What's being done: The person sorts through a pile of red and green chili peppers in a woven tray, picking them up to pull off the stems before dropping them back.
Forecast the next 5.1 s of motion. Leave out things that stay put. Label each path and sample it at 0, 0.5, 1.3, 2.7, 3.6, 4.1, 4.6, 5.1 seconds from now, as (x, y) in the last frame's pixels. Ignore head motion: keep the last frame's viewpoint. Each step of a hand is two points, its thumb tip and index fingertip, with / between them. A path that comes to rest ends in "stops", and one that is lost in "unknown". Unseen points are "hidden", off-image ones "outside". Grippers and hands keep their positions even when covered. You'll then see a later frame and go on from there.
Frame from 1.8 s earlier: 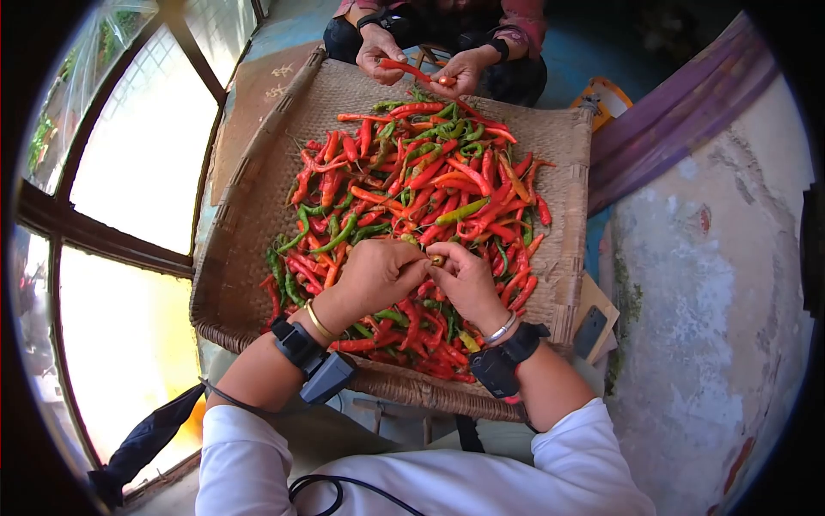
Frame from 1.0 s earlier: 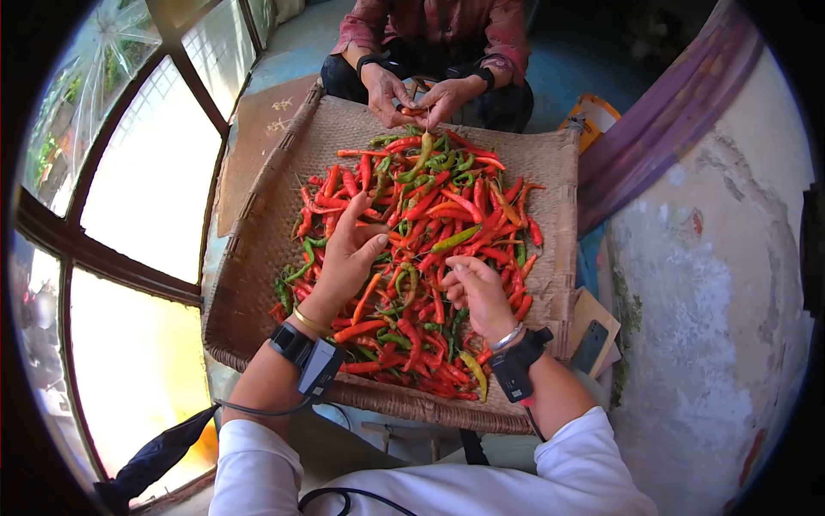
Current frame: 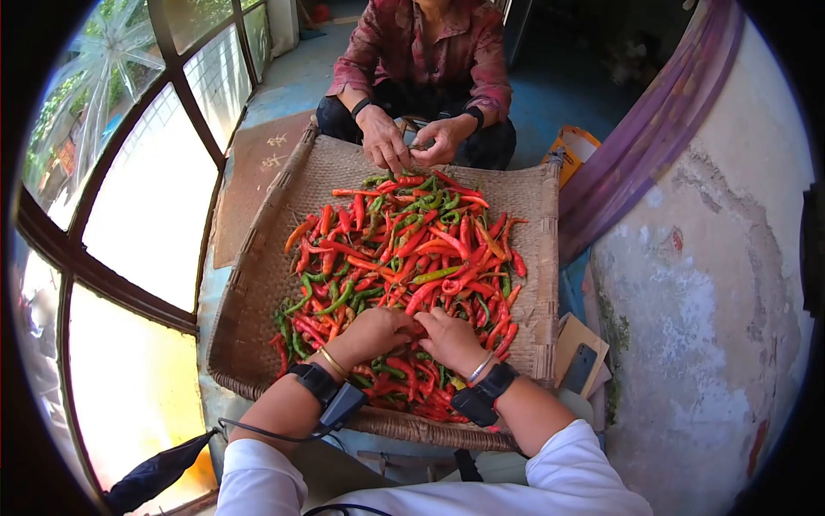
curved orange chili: hidden hidden hidden hidden (410, 340) (345, 222) (359, 216) (359, 216)
left hand: (407, 343)/(411, 330) (371, 338)/(367, 322) (368, 263)/(357, 231) (339, 314)/(331, 312) (401, 360)/(405, 329) (354, 256)/(332, 224) (392, 352)/(402, 331) (391, 351)/(399, 346)
right hand: (424, 341)/(421, 318) (410, 341)/(403, 324) (451, 298)/(444, 292) (426, 319)/(418, 316) (421, 326)/(421, 327) (442, 305)/(433, 302) (463, 287)/(466, 277) (450, 318)/(450, 298)

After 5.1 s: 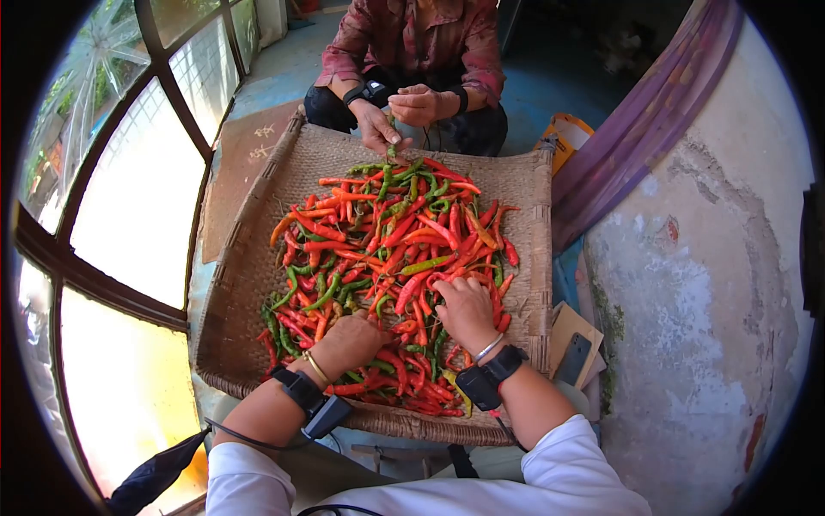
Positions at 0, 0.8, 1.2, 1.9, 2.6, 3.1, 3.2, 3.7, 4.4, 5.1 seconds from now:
long curved orange-red chili: hidden (406, 310) (391, 310) (382, 279) (326, 209) hidden hidden hidden hidden hidden
yellowish-green chili: hidden hidden hidden (401, 355) (405, 355) (405, 352) (406, 356) (407, 376) (435, 333) (399, 332)
short wrinkled orange chili: hidden hidden hidden (401, 314) (411, 308) (402, 317) (402, 316) (404, 315) (407, 313) (361, 177)
left hand: (381, 345)/(389, 339) (351, 346)/(348, 346) (391, 348)/(389, 325) (393, 322)/(398, 317) (392, 320)/(404, 295) (399, 329)/(391, 334) (391, 335)/(382, 339) (399, 333)/(413, 315) (402, 337)/(410, 339) (353, 263)/(358, 244)
right hand: (441, 309)/(440, 289) (414, 334)/(422, 322) (401, 345)/(404, 333) (402, 328)/(403, 322) (417, 312)/(413, 311) (419, 307)/(412, 307) (417, 311)/(409, 312) (409, 336)/(403, 337) (453, 289)/(442, 286) (424, 302)/(413, 290)

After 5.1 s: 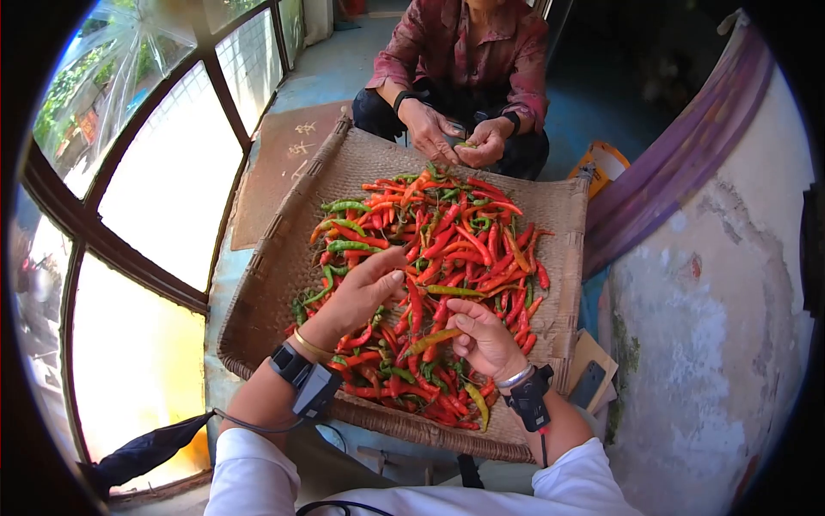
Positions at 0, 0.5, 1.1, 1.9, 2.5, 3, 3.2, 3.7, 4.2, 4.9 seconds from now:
yellowish-green chili: (432, 341) (444, 326) (376, 218) (376, 218) (376, 218) (376, 218) (376, 218) hidden hidden hidden
slender lime-green chili: (451, 290) (451, 290) (444, 311) (425, 314) (346, 200) (346, 200) (346, 200) (346, 200) hidden hidden
straight orange-red chili: hidden hidden hidden hidden hidden hidden (434, 341) (453, 327) (416, 277) (368, 209)
left hand: (400, 270)/(404, 252) (436, 345)/(430, 355) (427, 341)/(429, 317) (429, 330)/(423, 333) (401, 276)/(404, 265) (419, 339)/(427, 323) (419, 329)/(432, 312) (435, 338)/(429, 350) (417, 305)/(422, 298) (437, 359)/(440, 343)
right hand: (461, 315)/(451, 303) (474, 298)/(474, 283) (458, 327)/(466, 306) (420, 354)/(434, 360) (446, 332)/(447, 321) (445, 348)/(434, 342) (432, 346)/(435, 341) (480, 301)/(462, 309) (467, 336)/(474, 315) (458, 347)/(455, 340)

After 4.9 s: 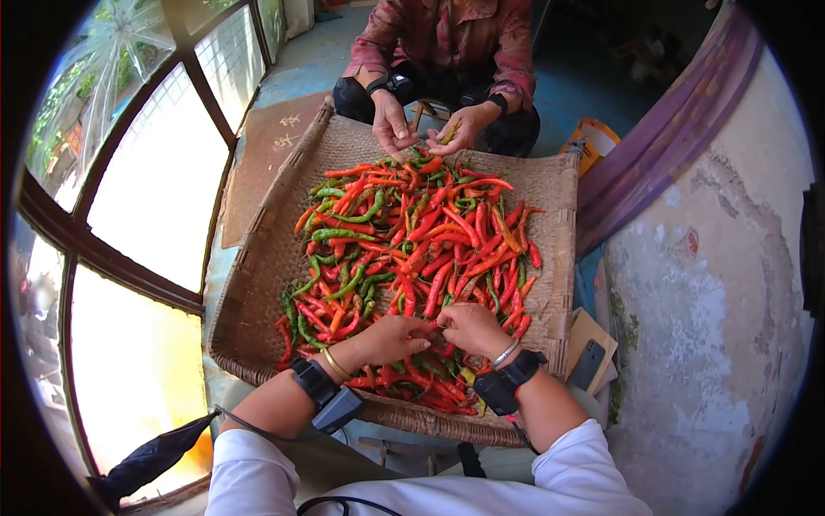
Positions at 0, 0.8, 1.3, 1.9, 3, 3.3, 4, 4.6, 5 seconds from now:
plump red chili: (437, 335) (439, 323) (390, 214) (338, 175) (338, 175) (338, 175) hidden hidden hidden
tapered orange chili: hidden hidden hidden hidden (432, 324) (449, 309) (414, 254) hidden hidden
left hand: (428, 345)/(431, 328) (434, 340)/(436, 348) (378, 248)/(384, 230) (424, 343)/(426, 330) (438, 333)/(439, 324) (435, 333)/(431, 334) (403, 273)/(409, 287) (423, 330)/(426, 300) (431, 348)/(430, 345)
right hand: (450, 332)/(446, 324) (441, 309)/(437, 304) (458, 292)/(451, 286) (472, 288)/(475, 276) (434, 320)/(427, 319) (474, 279)/(465, 276) (483, 299)/(481, 292) (457, 316)/(460, 312) (455, 298)/(451, 306)

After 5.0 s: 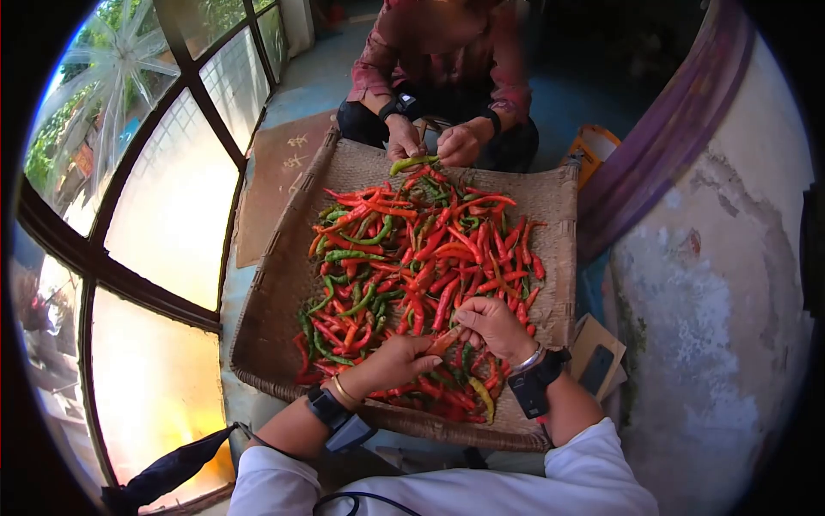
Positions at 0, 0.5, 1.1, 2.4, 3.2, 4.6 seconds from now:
brownish-orange chili: (445, 341) (416, 277) hidden hidden hidden hidden
bright red chili: hidden hidden hidden (421, 273) (388, 188) hidden
left hand: (438, 360)/(437, 357) (406, 299)/(418, 286) (434, 344)/(439, 334) (407, 304)/(414, 295) (435, 340)/(439, 326) (431, 331)/(437, 322)
right hand: (458, 313)/(455, 321) (486, 282)/(482, 288) (464, 318)/(459, 314) (483, 287)/(480, 286) (470, 307)/(466, 300) (461, 321)/(455, 309)

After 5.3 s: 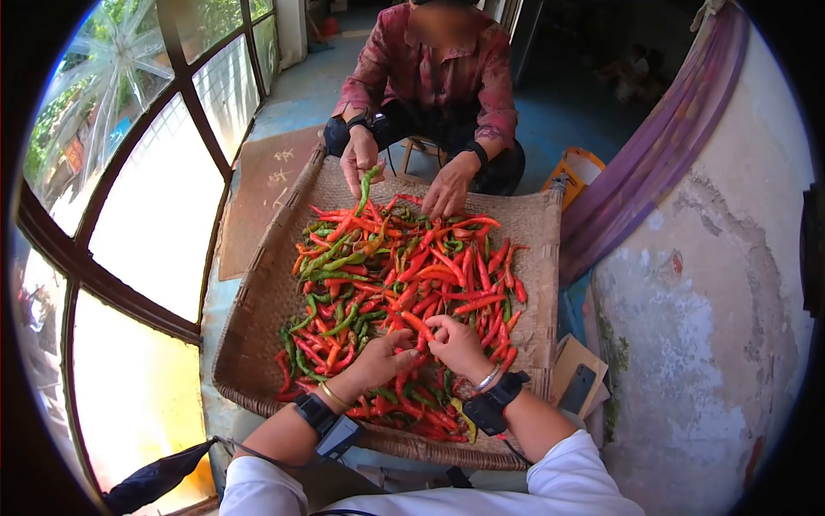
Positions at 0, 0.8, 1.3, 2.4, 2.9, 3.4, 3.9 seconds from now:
slender orange-red chili: (418, 325) (375, 254) (389, 252) stops
long red chili: hidden (427, 327) (427, 327) (439, 345) (371, 205) hidden hidden
small red chili: hidden hidden hidden hidden hidden (434, 352) (427, 337)
left hand: (416, 356)/(418, 347) (350, 284)/(351, 268) (415, 354)/(419, 348) (423, 366)/(426, 371) (337, 270)/(327, 253) (421, 365)/(424, 359) (422, 350)/(423, 336)
right hand: (434, 341)/(433, 319) (477, 304)/(478, 297) (465, 317)/(465, 292) (461, 308)/(452, 301) (465, 304)/(463, 299) (446, 333)/(445, 323) (419, 341)/(420, 332)

